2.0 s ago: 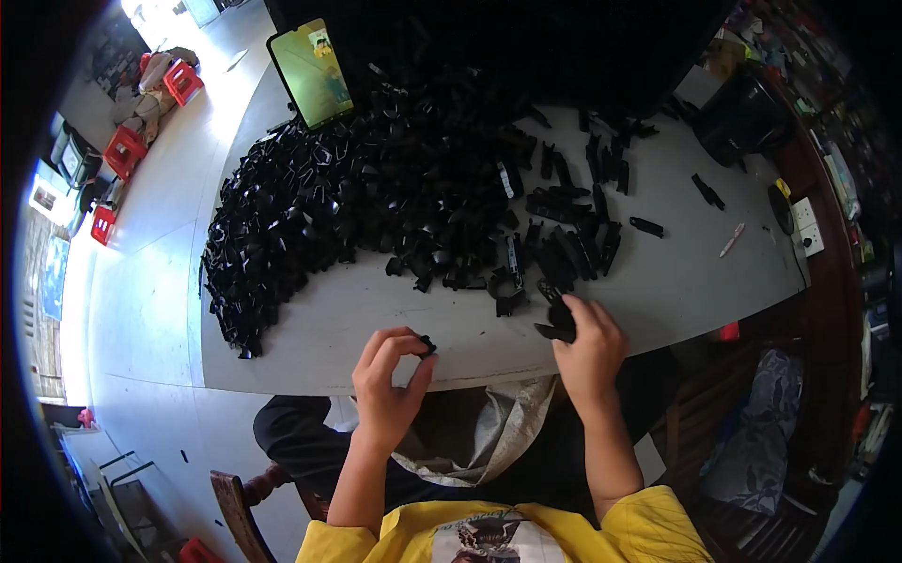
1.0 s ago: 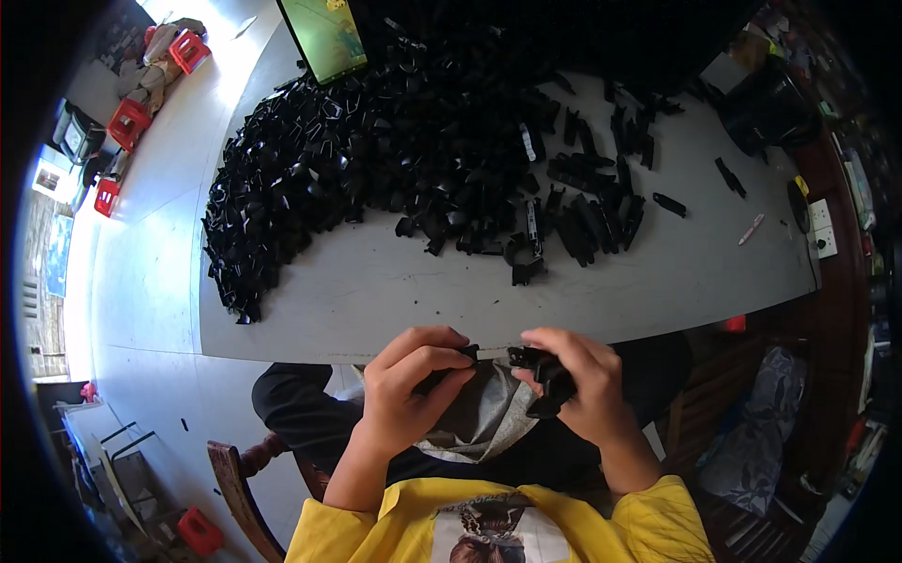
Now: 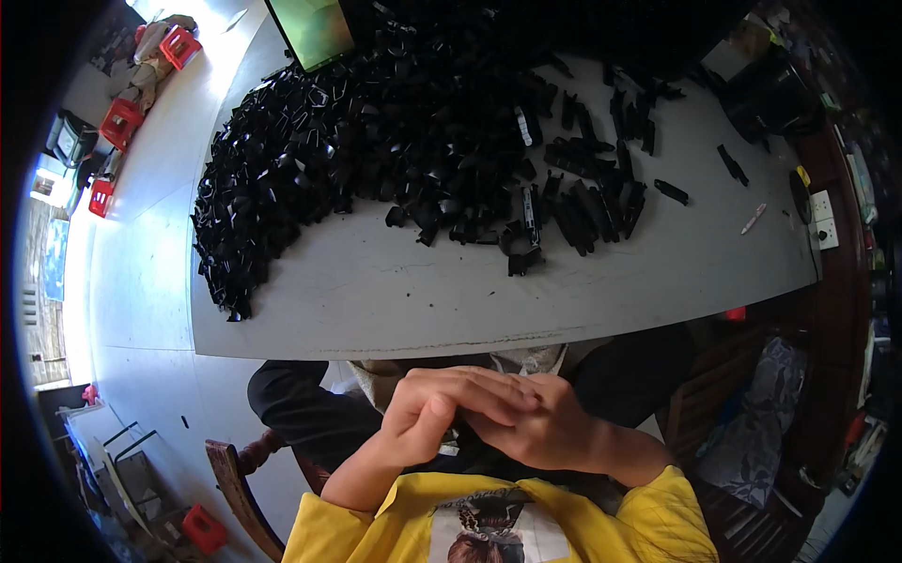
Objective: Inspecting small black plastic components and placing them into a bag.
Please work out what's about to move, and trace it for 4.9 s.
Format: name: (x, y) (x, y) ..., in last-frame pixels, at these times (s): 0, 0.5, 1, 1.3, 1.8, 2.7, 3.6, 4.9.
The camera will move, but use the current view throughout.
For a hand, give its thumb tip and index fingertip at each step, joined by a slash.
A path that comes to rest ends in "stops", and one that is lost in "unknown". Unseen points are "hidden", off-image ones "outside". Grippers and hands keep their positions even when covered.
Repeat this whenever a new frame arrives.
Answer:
bunch of long black plastic parts: hidden hidden (571, 263) (538, 246) (568, 256) (522, 394) hidden hidden
long shiny black plastic part: (531, 214) (531, 214) (531, 214) hidden hidden (462, 360) hidden hidden
small black plastic clip: (523, 262) (523, 262) (524, 260) (503, 274) (469, 297) (423, 370) hidden hidden
left hand: (452, 399)/(504, 415) (507, 436)/(534, 457) (496, 292)/(513, 276) (494, 302)/(506, 285) (469, 320)/(477, 308) (457, 369)/(451, 333) (449, 413)/(511, 421) (411, 391)/(414, 381)
right hand: (486, 420)/(477, 416) (491, 446)/(485, 434) (586, 260)/(567, 231) (557, 216)/(528, 203) (578, 235)/(572, 215) (526, 354)/(506, 327) (485, 435)/(486, 433) (439, 356)/(449, 330)

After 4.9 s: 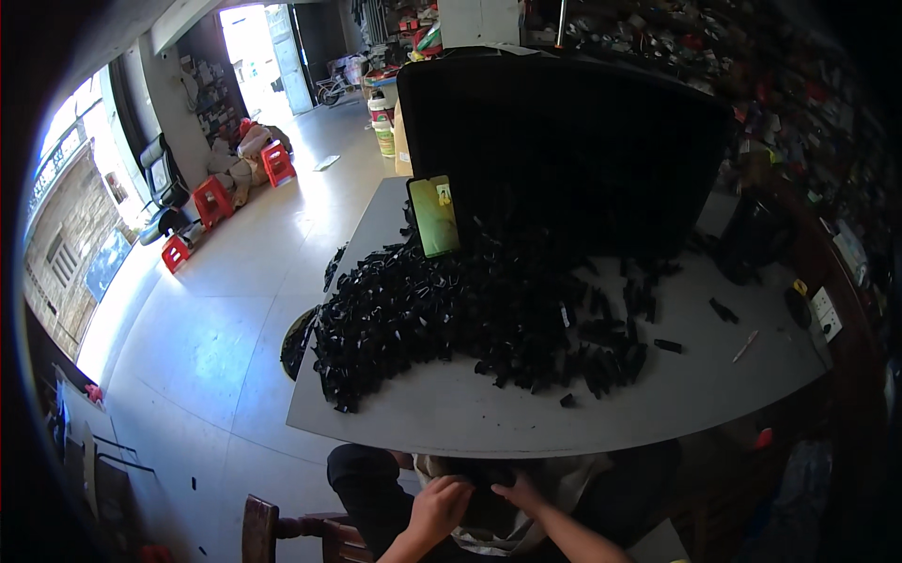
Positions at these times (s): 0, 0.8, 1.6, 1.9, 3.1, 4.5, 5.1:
small black plastic clip: hidden hidden hidden hidden hidden (488, 424) (473, 449)
left hand: (469, 493)/(472, 486) (471, 497)/(469, 473) (365, 465)/(349, 448) (366, 475)/(353, 450) (549, 419)/(559, 387) (490, 436)/(491, 427) (469, 460)/(471, 454)
right hand: (487, 484)/(497, 467) (503, 502)/(502, 480) (617, 495)/(629, 469) (613, 500)/(612, 479) (585, 389)/(588, 365) (543, 413)/(539, 408) (536, 407)/(527, 404)

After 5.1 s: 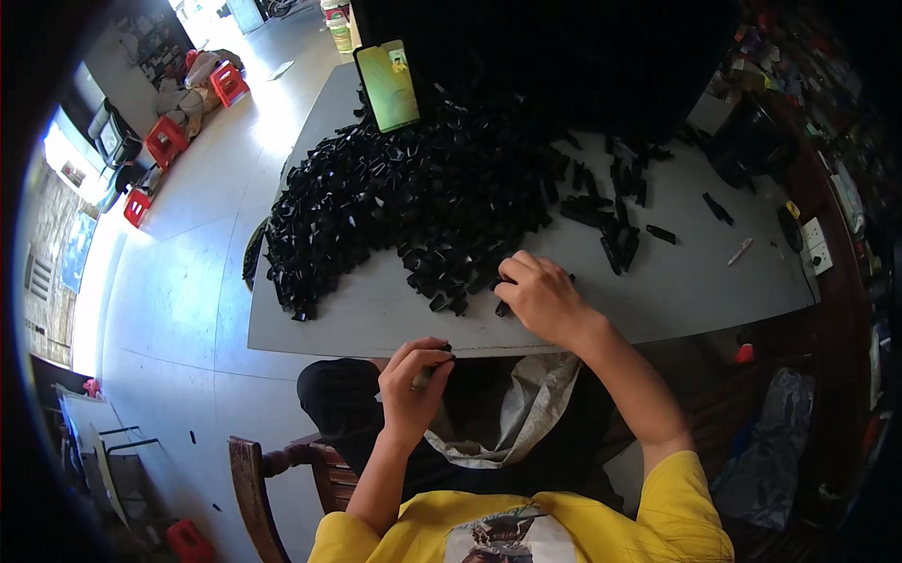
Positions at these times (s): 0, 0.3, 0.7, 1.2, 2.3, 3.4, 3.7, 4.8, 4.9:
small black plastic clip: (447, 350) (448, 356) (453, 373) hidden hidden hidden hidden hidden hidden
long black plastic part: (503, 305) (492, 302) (476, 371) (484, 388) hidden hidden hidden hidden hidden
handful of long black plastic parts: hidden hidden hidden hidden (562, 307) (532, 410) (537, 404) (553, 381) (555, 383)
left hand: (444, 364)/(445, 357) (443, 376)/(447, 365) (454, 391)/(450, 380) (466, 403)/(462, 395) (435, 318)/(432, 308) (493, 406)/(490, 394) (501, 428)/(535, 433) (480, 371)/(481, 353) (483, 376)/(483, 352)
right hand: (516, 297)/(506, 293) (504, 306)/(498, 294) (487, 381)/(478, 358) (493, 400)/(486, 374) (578, 316)/(572, 297) (530, 404)/(511, 375) (499, 454)/(485, 445) (546, 378)/(534, 345) (546, 382)/(532, 347)

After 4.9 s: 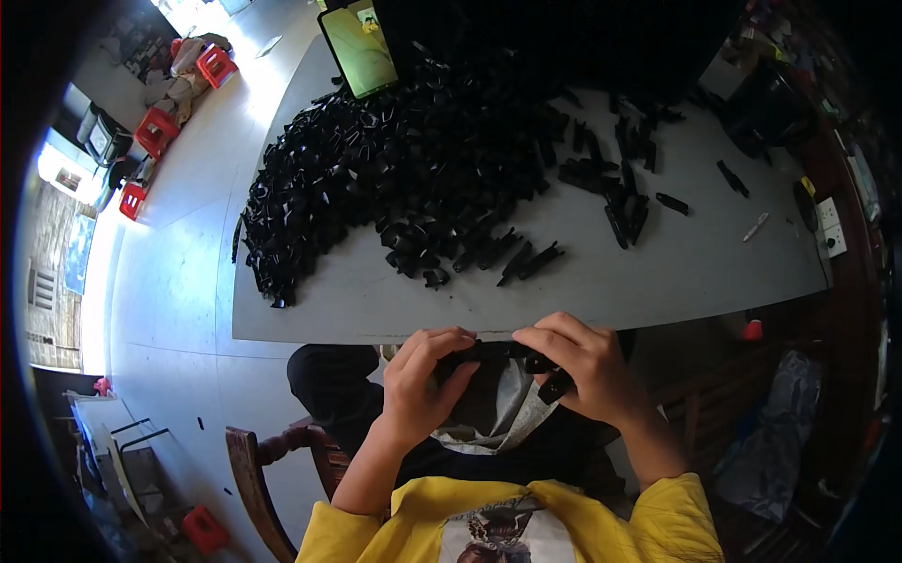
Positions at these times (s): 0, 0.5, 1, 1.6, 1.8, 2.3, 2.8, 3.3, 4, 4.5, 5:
handful of long black plastic parts: (547, 374) (535, 402) (550, 345) (562, 290) (555, 331) (541, 376) hidden hidden (534, 330) (529, 309) (526, 363)
small black plastic clip: (437, 277) (437, 277) (437, 277) (429, 301) (443, 318) (463, 350) hidden hidden hidden hidden hidden
long black plastic part: (516, 262) (516, 262) (516, 262) (516, 262) (516, 262) (516, 262) (516, 262) (516, 262) (516, 262) (508, 292) (480, 342)
left hand: (468, 365)/(465, 342) (488, 390)/(488, 363) (477, 350)/(482, 333) (430, 303)/(424, 301) (442, 330)/(436, 320) (463, 365)/(459, 358) (469, 389)/(511, 395) (474, 401)/(512, 412) (444, 311)/(446, 296) (444, 312)/(443, 302) (464, 353)/(461, 345)
right hand: (537, 372)/(521, 335) (529, 393)/(507, 360) (513, 391)/(500, 382) (574, 296)/(567, 273) (539, 325)/(547, 305) (547, 364)/(513, 335) (515, 427)/(482, 406) (512, 435)/(479, 416) (541, 335)/(525, 309) (546, 299)/(532, 282) (533, 355)/(505, 326)

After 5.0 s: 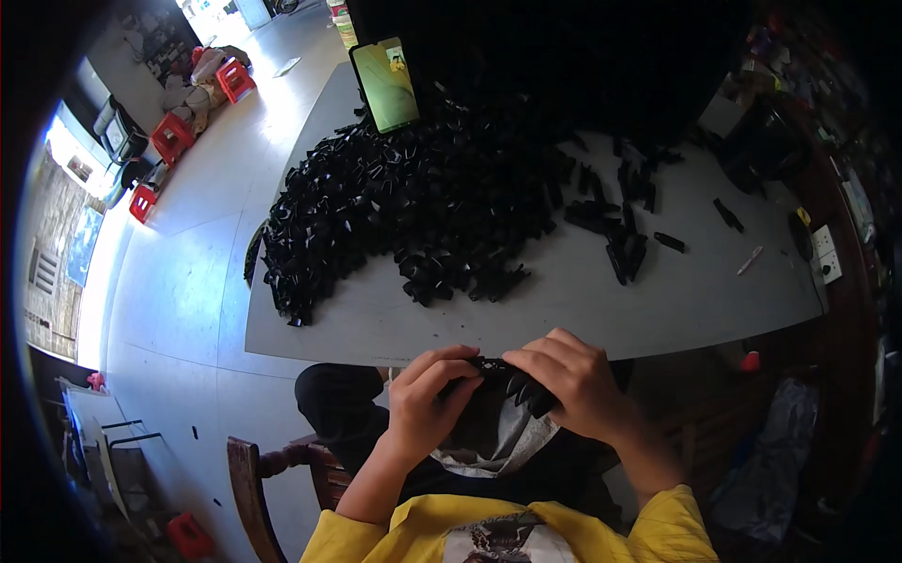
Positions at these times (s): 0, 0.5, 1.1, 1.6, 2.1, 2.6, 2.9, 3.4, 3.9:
long black plastic part: (492, 366) (492, 392) hidden hidden hidden hidden hidden hidden hidden
long black plastic part: hidden hidden hidden hidden hidden (509, 312) (515, 309) (507, 346) (494, 385)
small black plastic clip: hidden hidden hidden hidden hidden hidden (435, 320) (450, 357) (467, 387)
left hand: (473, 379)/(471, 371) (480, 400)/(477, 396) (449, 409)/(510, 410) (448, 438)/(509, 443) (421, 317)/(422, 295) (428, 314)/(427, 301) (433, 323)/(426, 319) (457, 370)/(449, 362) (471, 401)/(468, 393)
right hand: (537, 383)/(513, 355) (532, 401)/(508, 375) (495, 456)/(472, 437) (487, 461)/(466, 447) (495, 351)/(492, 333) (519, 321)/(516, 304) (522, 319)/(524, 301) (511, 357)/(512, 337) (508, 398)/(503, 374)

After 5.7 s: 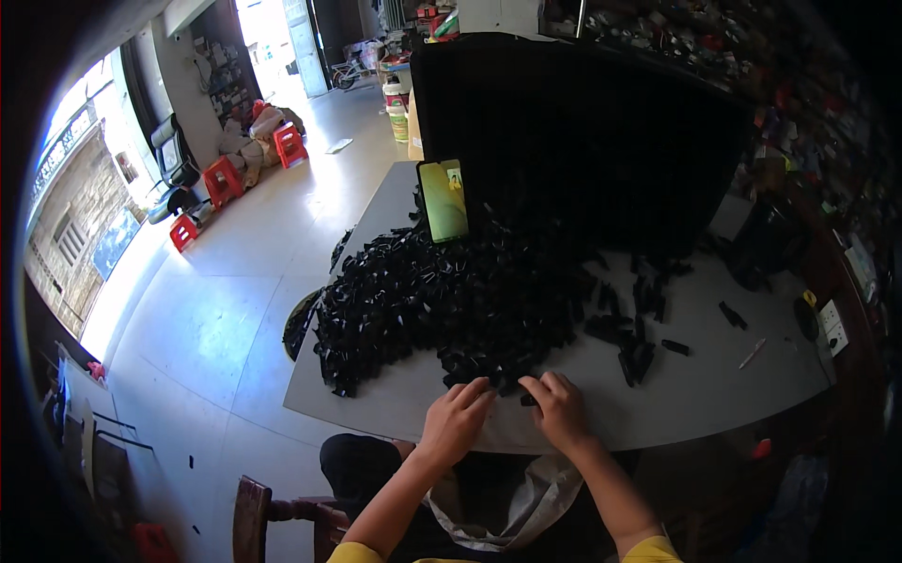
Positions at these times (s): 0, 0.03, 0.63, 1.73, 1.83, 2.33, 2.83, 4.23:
left hand: (481, 407)/(491, 394) (480, 406)/(491, 392) (470, 406)/(486, 389) (463, 407)/(476, 386) (468, 406)/(479, 386) (485, 401)/(490, 387) (485, 409)/(486, 400) (476, 412)/(475, 404)

